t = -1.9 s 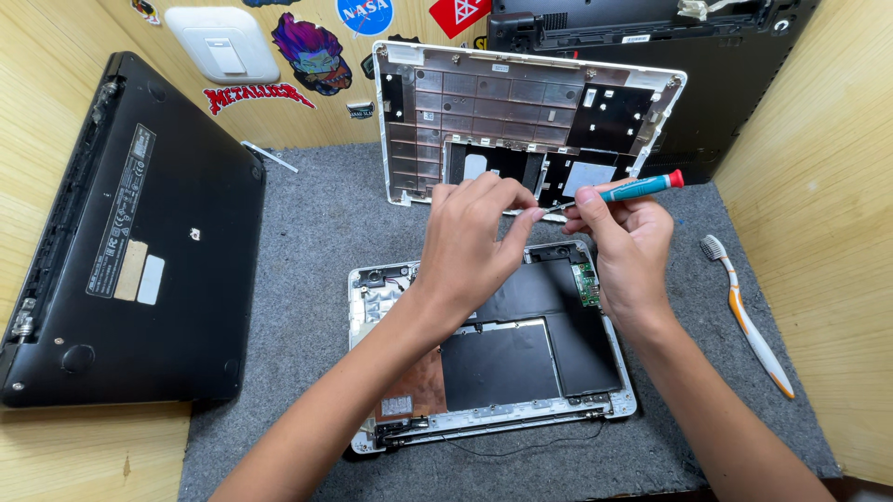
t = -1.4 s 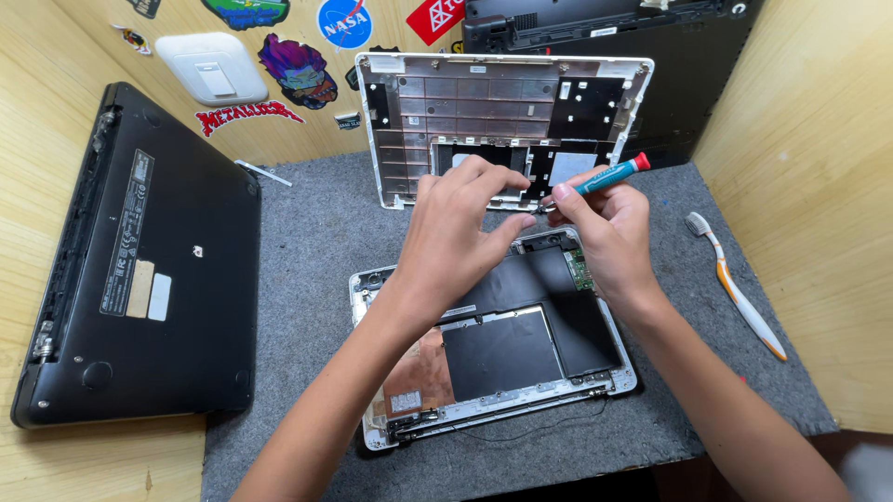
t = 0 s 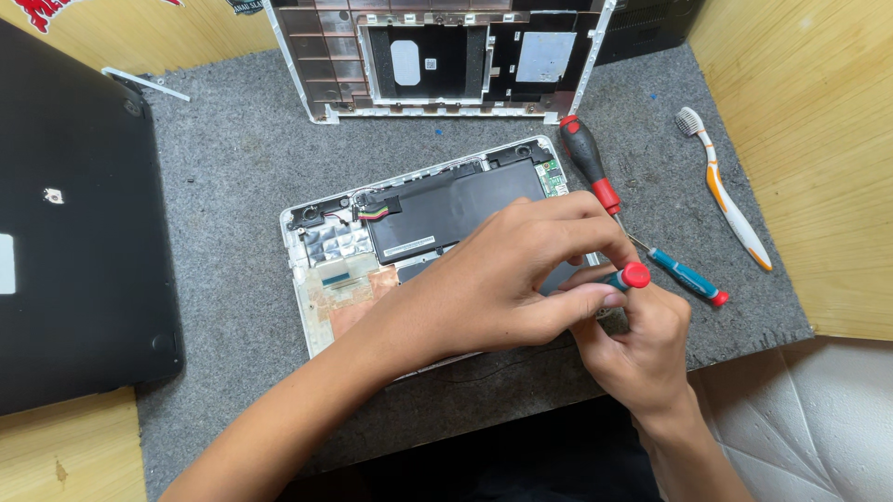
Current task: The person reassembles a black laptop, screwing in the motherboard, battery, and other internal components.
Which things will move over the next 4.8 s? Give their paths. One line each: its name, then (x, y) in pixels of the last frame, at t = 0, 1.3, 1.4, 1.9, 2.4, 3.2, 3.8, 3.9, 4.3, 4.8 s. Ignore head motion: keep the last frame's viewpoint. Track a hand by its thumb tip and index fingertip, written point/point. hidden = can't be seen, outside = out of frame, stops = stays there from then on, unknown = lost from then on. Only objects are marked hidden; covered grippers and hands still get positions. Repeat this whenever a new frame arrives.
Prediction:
teal precision screwdriver with red cap: (618, 280) (616, 290) (618, 292) (617, 291) (593, 284) (569, 286) (586, 305) (569, 291) (618, 294) (615, 295)
left hand: (609, 297)/(627, 279) (596, 305)/(616, 283) (597, 306)/(618, 286) (601, 307)/(614, 286) (588, 309)/(575, 279) (602, 313)/(633, 307) (578, 333)/(637, 317) (569, 330)/(598, 322) (628, 324)/(638, 303) (612, 319)/(574, 287)
right hand: (575, 292)/(570, 291) (578, 304)/(578, 298) (580, 302)/(584, 298) (587, 308)/(590, 313) (592, 301)/(601, 285) (590, 303)/(580, 310) (577, 309)/(568, 296) (568, 303)/(557, 282) (575, 318)/(585, 293) (595, 307)/(607, 314)

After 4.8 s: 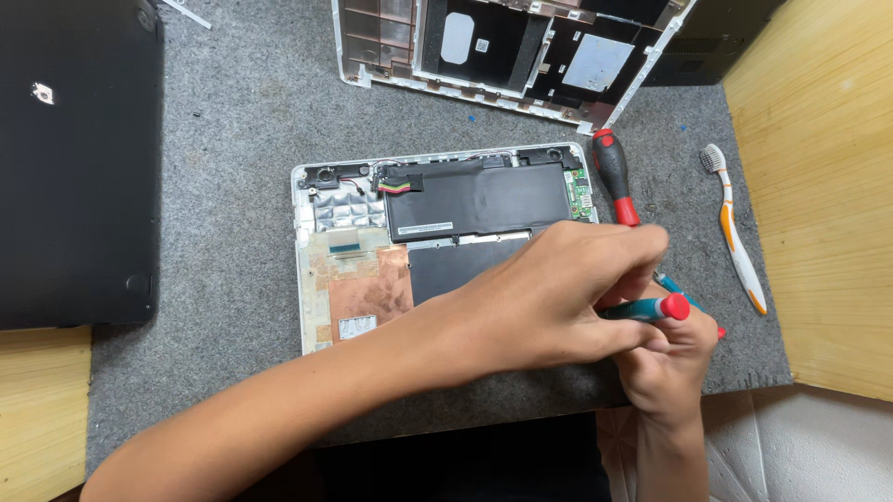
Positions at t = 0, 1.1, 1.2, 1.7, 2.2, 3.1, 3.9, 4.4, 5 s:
teal precision screwdriver with red cap: (642, 310) (610, 302) (595, 305) (629, 291) (645, 327) (623, 310) (632, 306) (630, 317) (637, 349)
left hand: (650, 331)/(619, 293) (655, 329)/(644, 308) (616, 336)/(659, 311) (661, 309)/(606, 280) (674, 353)/(626, 307) (697, 374)/(640, 281) (647, 327)/(633, 317) (648, 340)/(630, 326) (630, 369)/(633, 351)
right hand: (608, 320)/(618, 329) (601, 325)/(606, 327) (592, 324)/(598, 332) (604, 311)/(644, 335) (610, 347)/(614, 344) (609, 327)/(601, 320) (617, 322)/(618, 329) (624, 335)/(656, 370) (632, 370)/(676, 399)

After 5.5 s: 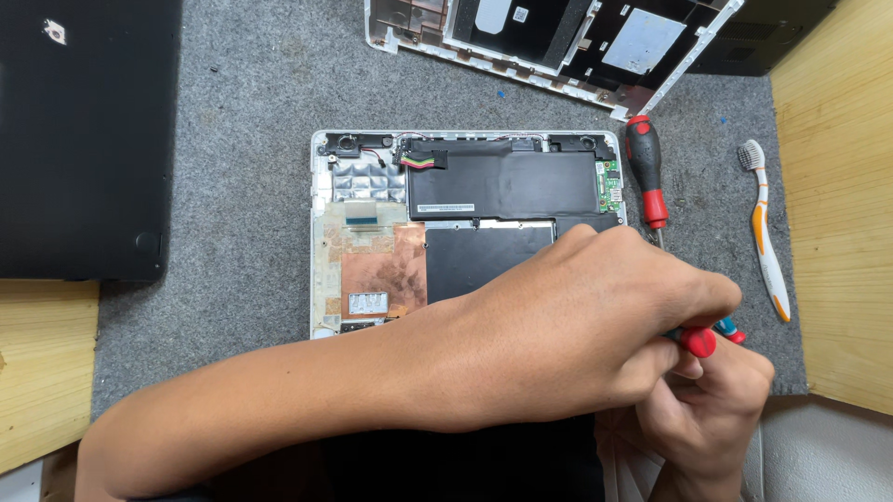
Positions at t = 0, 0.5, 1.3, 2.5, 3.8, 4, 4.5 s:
teal precision screwdriver with red cap: (687, 339) (675, 333) (674, 337) (673, 309) (668, 316) (717, 314) (789, 298)
left hand: (642, 342)/(655, 338) (655, 341)/(646, 335) (644, 344)/(645, 335) (643, 329)/(644, 337) (685, 363)/(679, 326) (688, 298)/(680, 293) (630, 289)/(606, 292)
right hand: (653, 356)/(691, 401) (646, 349)/(688, 394) (642, 350)/(685, 395) (628, 324)/(649, 345) (640, 323)/(626, 314) (671, 316)/(684, 278) (765, 292)/(768, 265)

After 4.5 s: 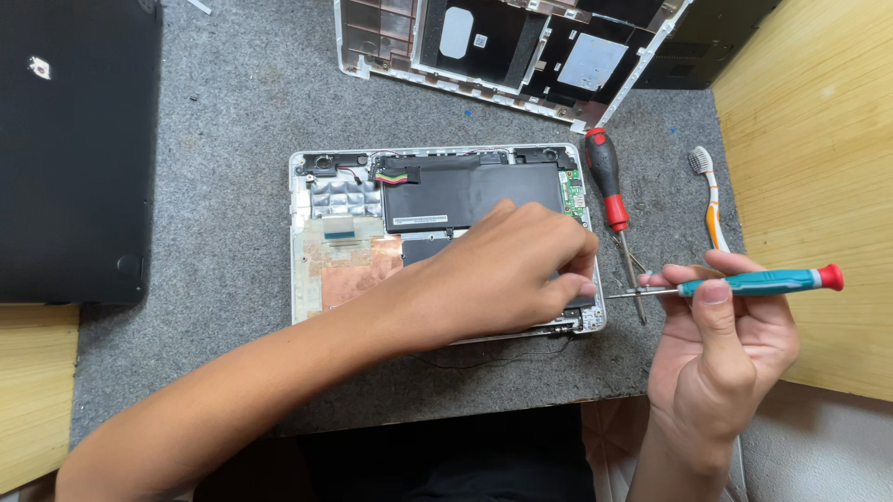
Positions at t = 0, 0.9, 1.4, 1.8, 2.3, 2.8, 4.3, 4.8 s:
teal precision screwdriver with red cap: (733, 284) (649, 308) (638, 307) (627, 305) (624, 301) (632, 291) (648, 297) (643, 293)
left hand: (591, 285)/(571, 290) (568, 276)/(572, 262) (649, 320)/(717, 320) (654, 322)/(636, 299) (658, 346)/(628, 293) (664, 341)/(652, 289) (635, 302)/(678, 295) (652, 315)/(685, 275)
right hand: (710, 281)/(713, 257) (606, 306)/(626, 283) (615, 322)/(619, 329) (601, 323)/(634, 339) (586, 322)/(587, 294) (587, 308)/(590, 290) (607, 307)/(605, 285) (607, 312)/(611, 278)

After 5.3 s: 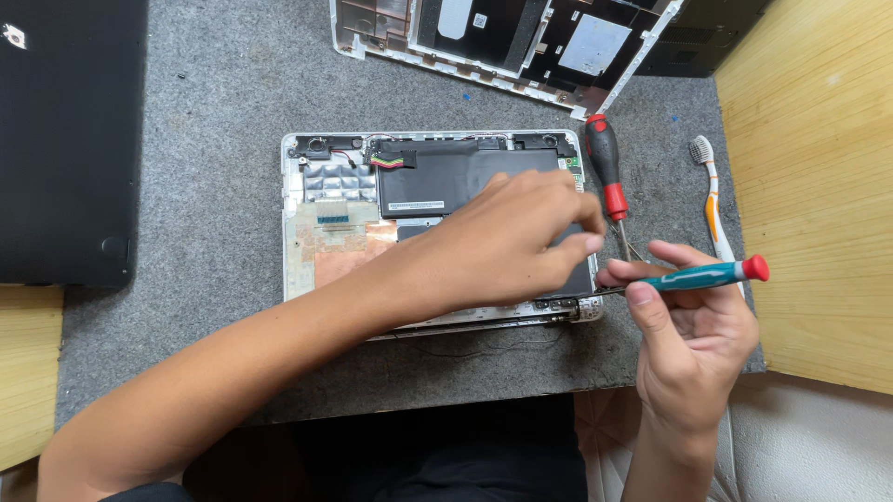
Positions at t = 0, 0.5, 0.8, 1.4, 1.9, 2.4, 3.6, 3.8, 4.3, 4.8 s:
teal precision screwdriver with red cap: (681, 279) (709, 284) (782, 294) (693, 308) (696, 220) (739, 238) (643, 299) (643, 298) (643, 286) (628, 288)
red and black screwdriver: (608, 174) (608, 174) (608, 174) (608, 174) (625, 144) (618, 152) stops
left hand: (597, 247)/(590, 252) (586, 308)/(581, 308) (595, 305)/(585, 297) (625, 303)/(612, 305) (629, 279)/(629, 283) (647, 273)/(638, 263) (576, 271)/(585, 251) (577, 270)/(586, 251) (648, 276)/(684, 278) (655, 311)/(620, 280)
right hand: (632, 281)/(655, 248) (665, 288)/(688, 255) (739, 287)/(764, 268) (670, 312)/(682, 298) (686, 226)/(714, 231) (720, 234)/(737, 233) (599, 288)/(609, 274) (597, 288)/(609, 274) (589, 294)/(601, 286) (599, 296)/(611, 292)

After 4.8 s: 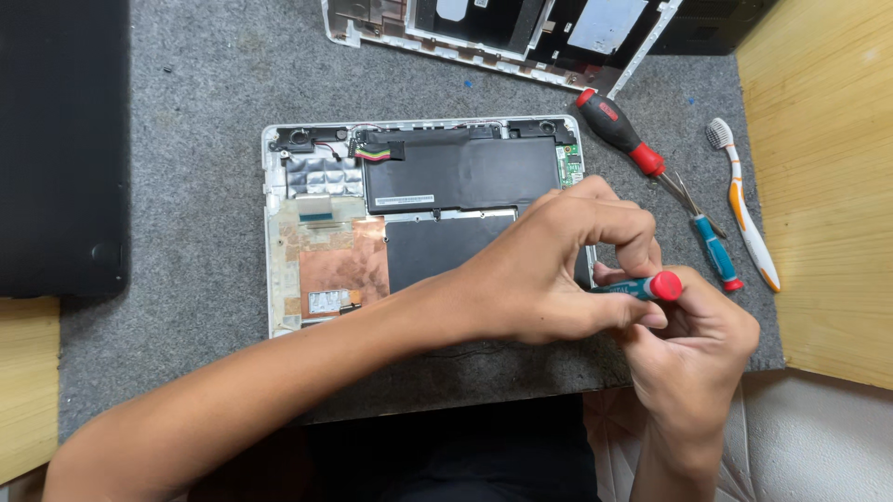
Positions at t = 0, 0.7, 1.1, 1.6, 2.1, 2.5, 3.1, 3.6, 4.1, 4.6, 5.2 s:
teal precision screwdriver with red cap: (632, 290) (614, 290) (616, 280) (730, 281) (827, 275) (799, 290) (673, 293) (652, 288) (654, 285) (669, 309) (657, 253)
left hand: (659, 319)/(621, 285) (658, 341)/(673, 275) (652, 319)/(663, 252) (604, 282)/(610, 260) (612, 266)/(616, 263) (613, 238)/(624, 241) (572, 263)/(588, 243) (616, 253)/(668, 244) (653, 309)/(673, 288) (690, 346)/(705, 303) (676, 292)/(674, 254)
right hand: (602, 296)/(615, 292) (590, 296)/(583, 288) (589, 295)/(584, 277) (696, 292)/(700, 266) (790, 281)/(788, 260) (772, 295)/(773, 274) (628, 295)/(655, 286) (608, 294)/(635, 281) (601, 290)/(630, 273) (643, 300)/(657, 304) (618, 284)/(632, 300)

